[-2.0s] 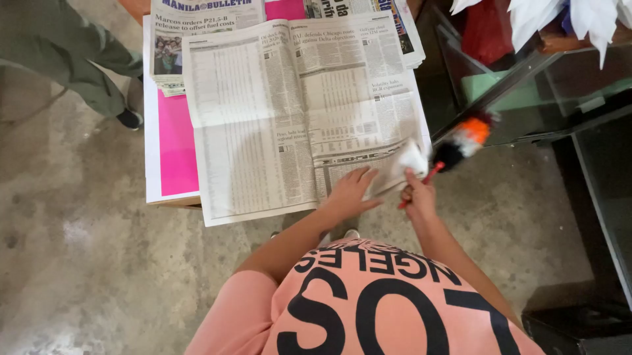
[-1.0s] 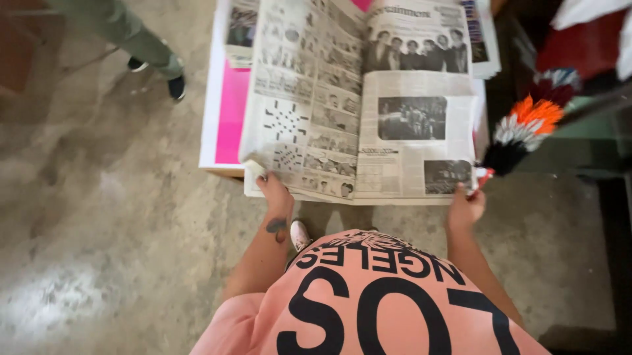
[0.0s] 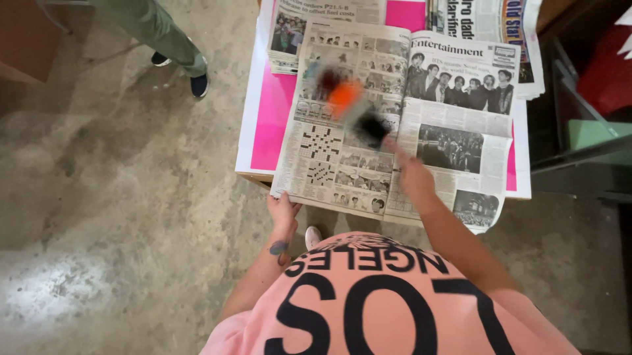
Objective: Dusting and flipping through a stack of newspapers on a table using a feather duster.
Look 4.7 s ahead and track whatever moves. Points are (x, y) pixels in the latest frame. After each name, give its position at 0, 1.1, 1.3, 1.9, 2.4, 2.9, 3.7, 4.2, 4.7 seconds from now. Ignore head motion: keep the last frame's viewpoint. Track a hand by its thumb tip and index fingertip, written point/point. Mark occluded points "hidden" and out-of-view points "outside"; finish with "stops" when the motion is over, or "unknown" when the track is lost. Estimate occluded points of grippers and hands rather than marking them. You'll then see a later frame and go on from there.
multicolored feather duster: (355, 108) (412, 217) (526, 220) (527, 198) (418, 148) (331, 186) (408, 107) (450, 130) (470, 146)
Manila Bulletin newspaper: (397, 126) (398, 116) (404, 108) (400, 96) (352, 110) (327, 107) (317, 141) (354, 109) (368, 109)
left hand: (282, 189)/(273, 188) (364, 193)/(362, 200) (401, 227)/(394, 229) (448, 194)/(461, 184) (367, 189)/(343, 165) (293, 188)/(278, 199) (282, 213)/(266, 198) (391, 176)/(385, 149) (373, 185)/(376, 157)
right hand: (402, 168)/(396, 153) (462, 250)/(459, 272) (471, 250)/(471, 261) (487, 258)/(493, 245) (454, 216)/(445, 195) (407, 217)/(389, 204) (425, 181)/(424, 157) (457, 210)/(460, 189) (457, 227)/(465, 208)

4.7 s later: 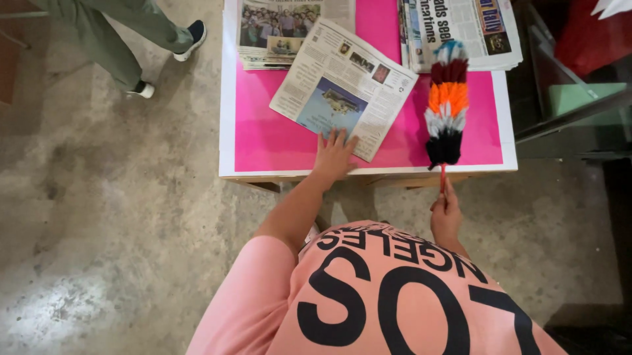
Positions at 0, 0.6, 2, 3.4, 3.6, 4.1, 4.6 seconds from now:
multicolored feather duster: (446, 116) (481, 117) (449, 83) (451, 48) (469, 47) outside outside
Manila Bulletin newspaper: (343, 91) (372, 124) (313, 16) outside outside stops
Gold Star Daily newspaper: (464, 28) (464, 28) (464, 28) (464, 28) (464, 28) (464, 28) outside
left hand: (356, 166)/(356, 138) (361, 139)/(366, 135) (308, 60)/(300, 62) (337, 30)/(334, 1) (383, 26)/(377, 8) (422, 56)/(431, 32) (422, 54)/(420, 57)
right hand: (442, 197)/(447, 178) (466, 199)/(474, 181) (445, 173)/(451, 155) (442, 138)/(448, 122) (451, 133)/(457, 119) (476, 77)/(475, 69) (484, 56)/(484, 36)

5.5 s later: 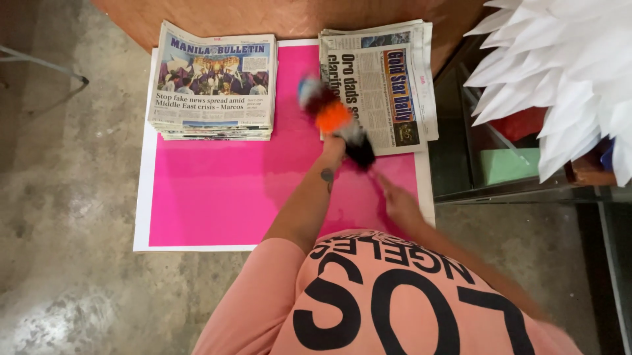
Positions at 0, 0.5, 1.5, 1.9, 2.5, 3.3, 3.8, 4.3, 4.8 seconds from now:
multicolored feather duster: (342, 128) (452, 92) (368, 123) (407, 111) (404, 110) (404, 110) (404, 110) (411, 116) (243, 267)
Gold Star Daily newspaper: (377, 92) (378, 21) (363, 113) (346, 147) (296, 201) (293, 192) (327, 203) (317, 213) (300, 213)
left hand: (344, 138)/(346, 140) (357, 62)/(368, 40) (338, 148)/(309, 145) (305, 177)/(300, 165) (248, 223)/(245, 210) (277, 200)/(263, 181) (280, 232)/(266, 214) (251, 245)/(245, 236) (240, 257)/(239, 249)
right hand: (382, 190)/(370, 166) (442, 183)/(449, 162) (399, 196)/(390, 170) (427, 185)/(424, 161) (363, 176)/(364, 167) (330, 224)/(340, 223) (375, 220)/(379, 215) (419, 176)/(430, 169) (313, 305)/(298, 276)

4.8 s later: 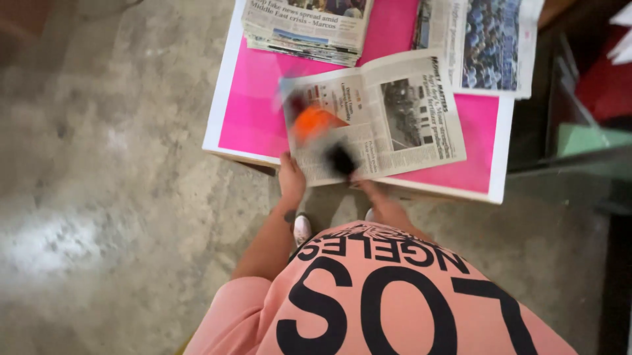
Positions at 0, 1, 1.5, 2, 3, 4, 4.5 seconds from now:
multicolored feather duster: (324, 138) (523, 158) (486, 65) (486, 65) (486, 65) (486, 65) (490, 47)
Gold Star Daily newspaper: (373, 116) (372, 137) (394, 100) (391, 137) (383, 155) (340, 90) (350, 95)
left hand: (292, 160)/(291, 154) (294, 150)/(287, 138) (325, 140)/(340, 127) (348, 182)/(358, 176) (395, 112)/(392, 107) (248, 132)/(240, 127) (262, 170)/(256, 160)
right hand: (369, 205)/(359, 176) (481, 234)/(497, 214) (438, 101)/(431, 102) (482, 90)/(460, 94) (410, 127)/(414, 131) (442, 136)/(445, 143) (457, 149)/(457, 147)

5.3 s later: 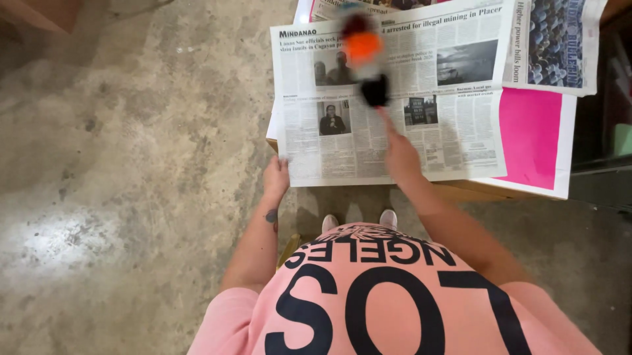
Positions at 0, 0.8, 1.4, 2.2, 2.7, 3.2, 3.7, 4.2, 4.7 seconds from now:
multicolored feather duster: (366, 61) (475, 109) (477, 165) (555, 107) (612, 71) outside (444, 107) (357, 179) (418, 139)
Gold Star Daily newspaper: (387, 102) (375, 110) (380, 106) (385, 114) (375, 124) (444, 107) (418, 115) (422, 118) (425, 116)
left hand: (287, 160)/(283, 166) (267, 157)/(266, 160) (274, 136)/(274, 132) (463, 160)/(446, 148) (454, 110)/(447, 111) (313, 132)/(310, 142) (323, 150)/(308, 156) (318, 159)/(303, 138) (317, 153)/(323, 143)
right hand: (394, 146)/(385, 112) (460, 193)/(469, 168) (477, 250)/(482, 229) (471, 175)/(483, 177) (489, 157)/(507, 156) (577, 164)/(593, 170) (437, 183)/(439, 161) (417, 244)/(405, 217) (464, 209)/(459, 189)

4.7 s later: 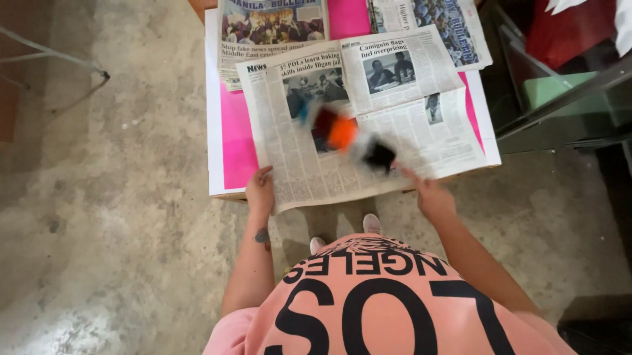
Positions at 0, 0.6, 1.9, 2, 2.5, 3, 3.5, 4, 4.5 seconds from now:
multicolored feather duster: (354, 141) (489, 94) (396, 45) (388, 42) (495, 30) (282, 166) (321, 166) (404, 120) (381, 131)
Gold Star Daily newspaper: (357, 116) (349, 118) (331, 118) (334, 120) (342, 106) (350, 105) (358, 122) (325, 139) (327, 142)
left hand: (269, 178)/(272, 168) (261, 184)/(263, 173) (383, 129)/(379, 126) (368, 124)/(371, 122) (244, 170)/(248, 171) (258, 175)/(248, 181) (254, 182)/(251, 178) (299, 193)/(283, 165) (250, 194)/(217, 190)
right hand: (421, 191)/(410, 174) (468, 158)/(482, 152) (378, 137)/(384, 134) (375, 133)/(382, 129) (460, 116)/(470, 118) (364, 198)/(347, 183) (399, 223)/(383, 205) (418, 201)/(418, 176) (410, 206)/(402, 180)

